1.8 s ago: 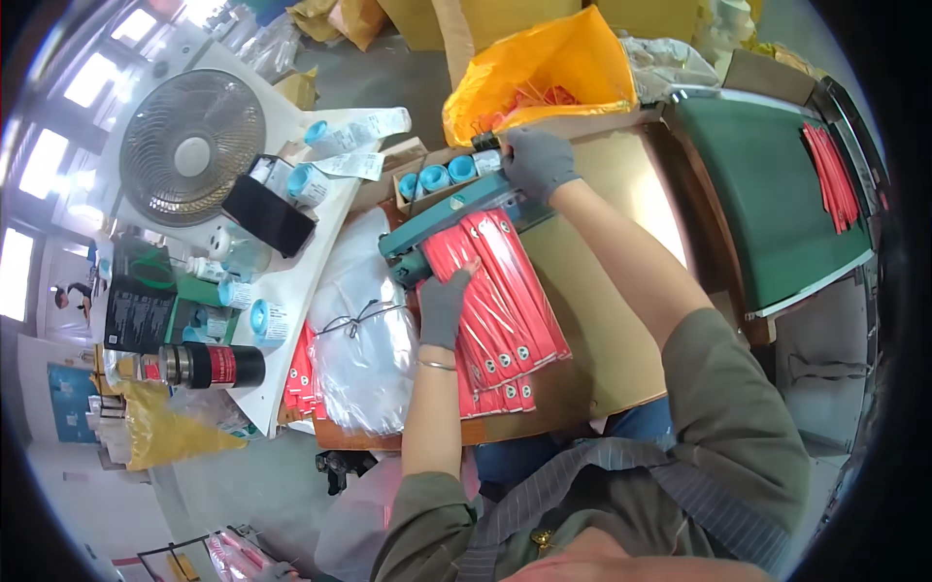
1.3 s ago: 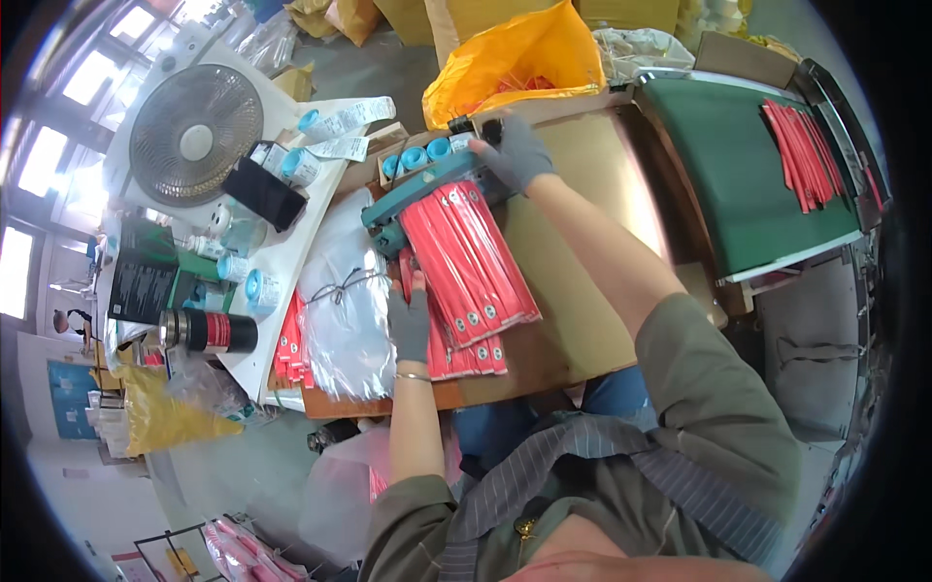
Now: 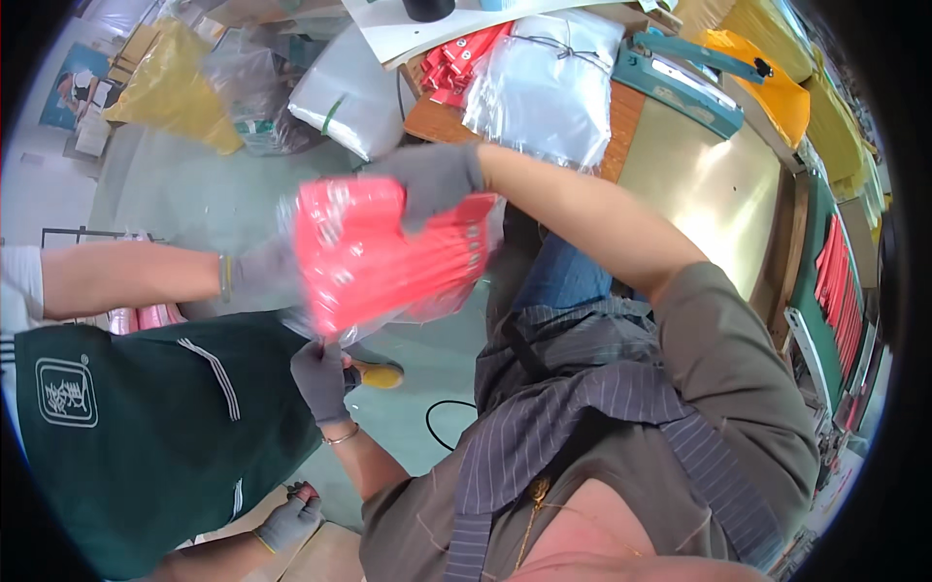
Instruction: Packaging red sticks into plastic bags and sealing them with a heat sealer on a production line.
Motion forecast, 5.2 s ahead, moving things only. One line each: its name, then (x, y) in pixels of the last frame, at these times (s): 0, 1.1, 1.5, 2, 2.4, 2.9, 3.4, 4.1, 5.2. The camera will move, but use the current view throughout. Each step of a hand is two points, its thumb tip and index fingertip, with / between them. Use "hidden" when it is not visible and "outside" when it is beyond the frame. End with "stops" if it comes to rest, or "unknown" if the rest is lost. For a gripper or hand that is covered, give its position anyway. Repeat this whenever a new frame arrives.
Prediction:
pack of red sticks: (382, 247) (407, 224) (407, 224) (407, 224) (407, 224) hidden hidden hidden hidden
pack of red sticks: (415, 291) (449, 262) hidden hidden hidden hidden hidden hidden hidden
large translucent plastic bag: (422, 303) (413, 238) stops
small clear plastic bag: hidden hidden hidden (592, 122) (714, 212) (700, 128) (714, 149) (679, 127) (681, 130)
bunch of red sticks: (837, 284) (837, 284) (837, 284) (837, 284) (837, 284) (820, 231) (767, 199) (754, 203) (754, 203)
left hand: (332, 333)/(342, 356) (318, 321)/(337, 331) (555, 145)/(546, 134) (593, 120)/(587, 122) (681, 204)/(674, 205) (700, 167)/(699, 152) (738, 186)/(724, 165) (704, 160)/(688, 142) (705, 163)/(691, 143)
right hand: (412, 238)/(360, 213) (481, 160)/(462, 103) (674, 242)/(682, 226) (676, 254)/(681, 242) (714, 219)/(720, 229) (754, 191)/(776, 194) (753, 195)/(762, 197) (729, 285)/(743, 285) (728, 283)/(742, 283)

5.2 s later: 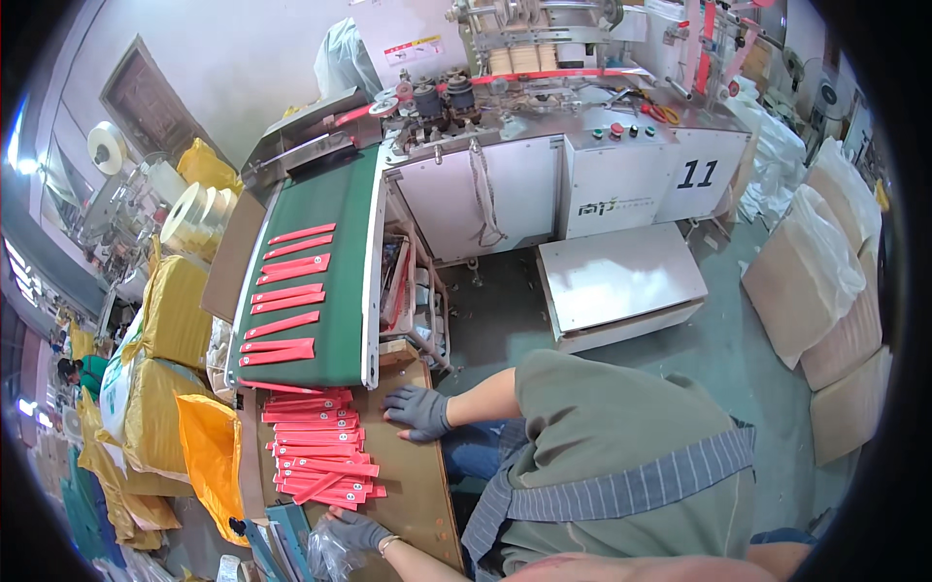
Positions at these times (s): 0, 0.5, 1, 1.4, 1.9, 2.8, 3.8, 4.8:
small clear plastic bag: (332, 549) (331, 546) (332, 549) (334, 552) (328, 538) hidden (449, 542) (321, 559)
bunch of red sticks: (317, 445) (317, 445) (317, 445) (320, 447) (350, 488) (447, 563) (466, 532) (323, 563)
left hand: (333, 508)/(326, 516) (333, 506)/(329, 511) (343, 509)/(336, 514) (333, 509)/(328, 513) (301, 495)/(312, 485) outside/(389, 562) (481, 536)/(490, 552) (286, 578)/(289, 568)
right hand: (402, 433)/(389, 416) (404, 432)/(391, 413) (326, 394)/(304, 372) (284, 409)/(270, 370) (310, 488)/(325, 474) outside (467, 514)/(465, 511) (259, 521)/(240, 502)

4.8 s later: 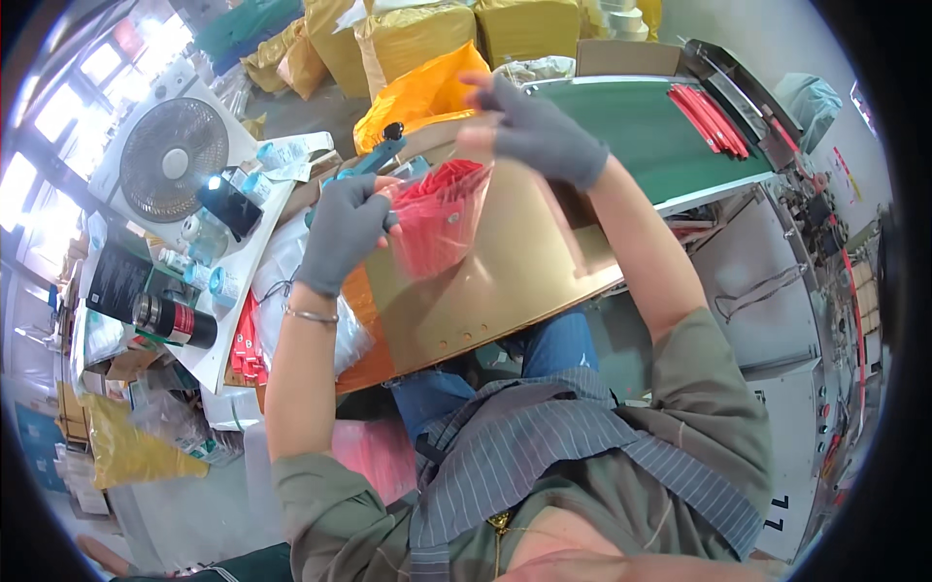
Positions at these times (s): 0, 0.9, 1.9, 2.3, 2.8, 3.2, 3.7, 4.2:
teal heat sealer: (367, 164) (350, 193) (374, 196) stops
small clear plastic bag: (437, 218) (394, 246) (394, 243) (389, 271) stops
bunch of red sticks: (437, 221) (395, 247) (396, 245) (389, 271) stops
small clear plastic bag: hidden hidden hidden hidden (312, 323) (435, 300) (389, 280) (424, 242)
left hand: (392, 186)/(401, 187) (378, 226)/(377, 223) (408, 263)/(393, 252) (363, 326)/(348, 324) (294, 303)/(303, 301) (404, 312)/(420, 310) (447, 249)/(436, 238) (470, 243)/(454, 220)
right hand: (468, 142)/(473, 119) (368, 129)/(380, 124) (425, 281)/(434, 238) (465, 301)/(472, 270) (482, 286)/(481, 279) (453, 289)/(457, 285) (492, 304)/(498, 271) (492, 309)/(498, 276)

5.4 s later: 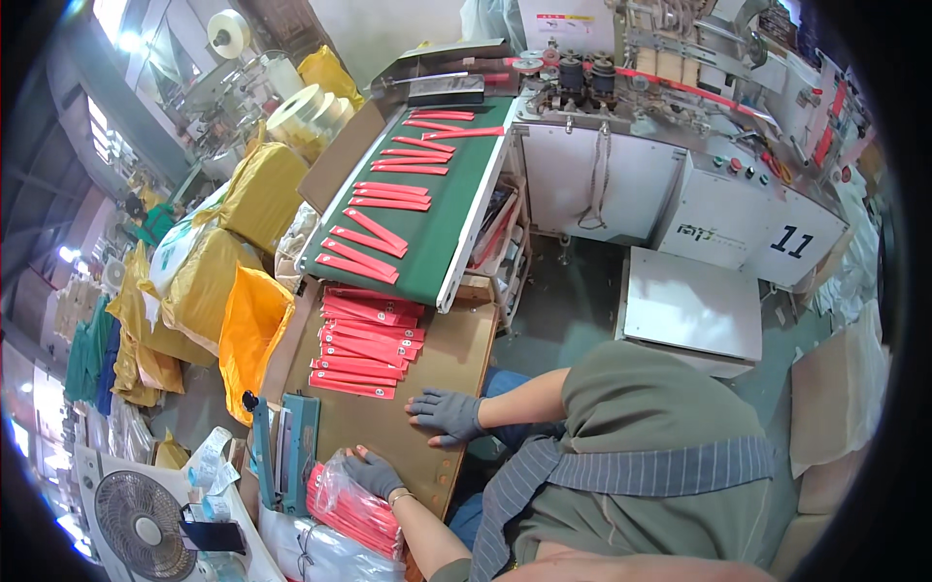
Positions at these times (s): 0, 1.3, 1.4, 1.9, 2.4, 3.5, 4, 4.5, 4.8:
small clear plastic bag: (342, 477) (343, 482) (342, 480) (346, 490) (347, 435) (314, 483) (343, 451) (370, 423) (446, 459)
bunch of red sticks: (367, 342) (367, 342) (367, 342) (367, 342) (334, 340) (310, 450) (449, 482) (449, 490) (449, 503)
left hand: (358, 449)/(349, 451) (362, 450)/(350, 453) (363, 451)/(351, 453) (368, 456)/(355, 458) (342, 384)/(338, 394) (379, 443)/(332, 431) (391, 487)/(406, 454) (400, 497)/(389, 491) (488, 485)/(489, 500)
right hand: (434, 443)/(415, 420) (413, 265)/(414, 239) (428, 211)/(438, 191) (405, 182)/(417, 168) (344, 334)/(340, 306) (372, 452)/(315, 413) (373, 486)/(374, 493) (378, 449)/(372, 472) (494, 421)/(485, 416)

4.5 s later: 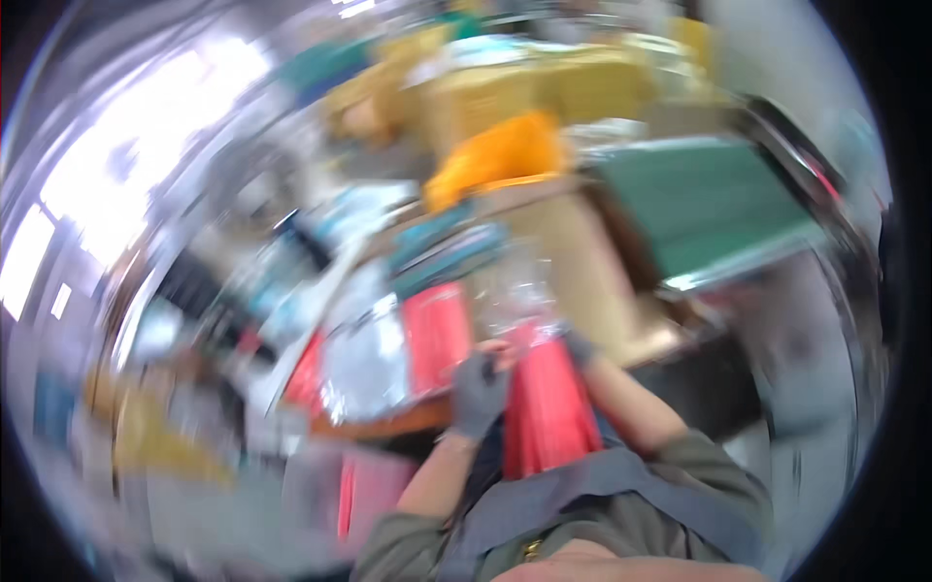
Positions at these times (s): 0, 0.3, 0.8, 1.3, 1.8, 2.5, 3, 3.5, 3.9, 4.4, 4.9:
teal heat sealer: (444, 247) (444, 247) (444, 247) (444, 247) (444, 247) (407, 256) (421, 269) (428, 261) stops
large translucent plastic bag: (347, 495) (347, 495) (347, 495) (347, 495) (347, 495) (347, 495) (347, 495) (347, 495) (347, 495) (347, 495) (331, 514)
small clear plastic bag: (437, 338) (437, 338) (437, 338) (437, 338) (437, 338) (437, 338) (437, 338) (451, 385) (485, 435) (270, 478) (365, 511)
bunch of red sticks: (437, 338) (437, 338) (437, 338) (437, 338) (437, 338) (437, 338) (437, 338) (451, 385) (485, 435) (270, 478) (365, 511)
small clear plastic bag: (524, 303) (537, 383) (511, 290) (503, 289) (472, 302) (456, 312) (452, 311) (432, 336) (458, 380) (273, 448) (358, 510)
bunch of red sticks: (548, 400) (547, 393) (506, 291) (503, 292) (473, 306) (457, 318) (453, 314) (432, 336) (459, 379) (273, 449) (358, 510)
left hand: (487, 371)/(485, 359) (543, 431)/(527, 441) (459, 296)/(459, 301) (447, 272)/(449, 278) (455, 269)/(459, 265) (434, 290)/(437, 290) (434, 293)/(440, 291) (427, 327)/(395, 334) (442, 366)/(432, 363) (310, 553)/(300, 569) (339, 575)/(361, 581)
right hand: (503, 326)/(477, 335) (588, 398)/(583, 388) (527, 252)/(527, 245) (532, 233)/(540, 232) (493, 265)/(504, 244) (406, 190)/(420, 185) (456, 218)/(462, 218) (445, 325)/(449, 307) (475, 362)/(469, 365) (300, 437)/(280, 419) (379, 520)/(354, 524)

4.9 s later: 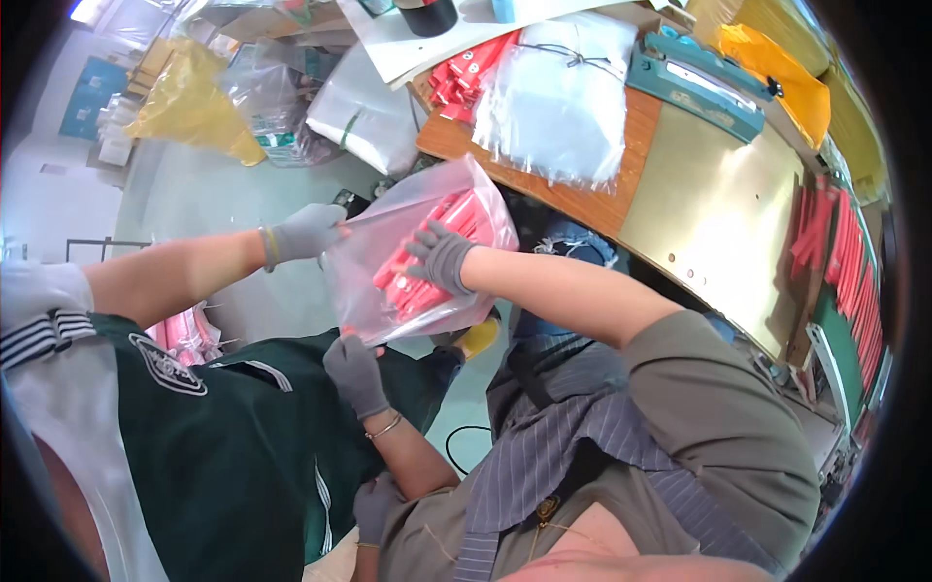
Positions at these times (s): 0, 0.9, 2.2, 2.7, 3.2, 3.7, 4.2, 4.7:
large translucent plastic bag: (415, 255) (497, 274) stops
small clear plastic bag: (425, 255) (438, 235) hidden hidden hidden hidden hidden hidden
bunch of red sticks: (425, 255) (438, 235) hidden hidden hidden hidden hidden hidden
small clear plastic bag: hidden (556, 121) (677, 217) (690, 264) (651, 172) (725, 144) stops
bunch of red sticks: (842, 262) (842, 262) (842, 262) (842, 262) (805, 217) (770, 199) (778, 208) (783, 211)
left hand: (348, 327)/(367, 345) (568, 139)/(562, 138) (699, 240)/(687, 238) (691, 262)/(699, 246) (687, 217)/(675, 165) (744, 190)/(732, 156) (737, 197)/(726, 156) (744, 203)/(736, 162)
right hand: (438, 281)/(403, 266) (691, 262)/(701, 238) (691, 251)/(685, 259) (688, 256)/(690, 259) (770, 216)/(789, 212) (790, 202)/(798, 210) (858, 337)/(861, 361) (855, 318)/(860, 318)

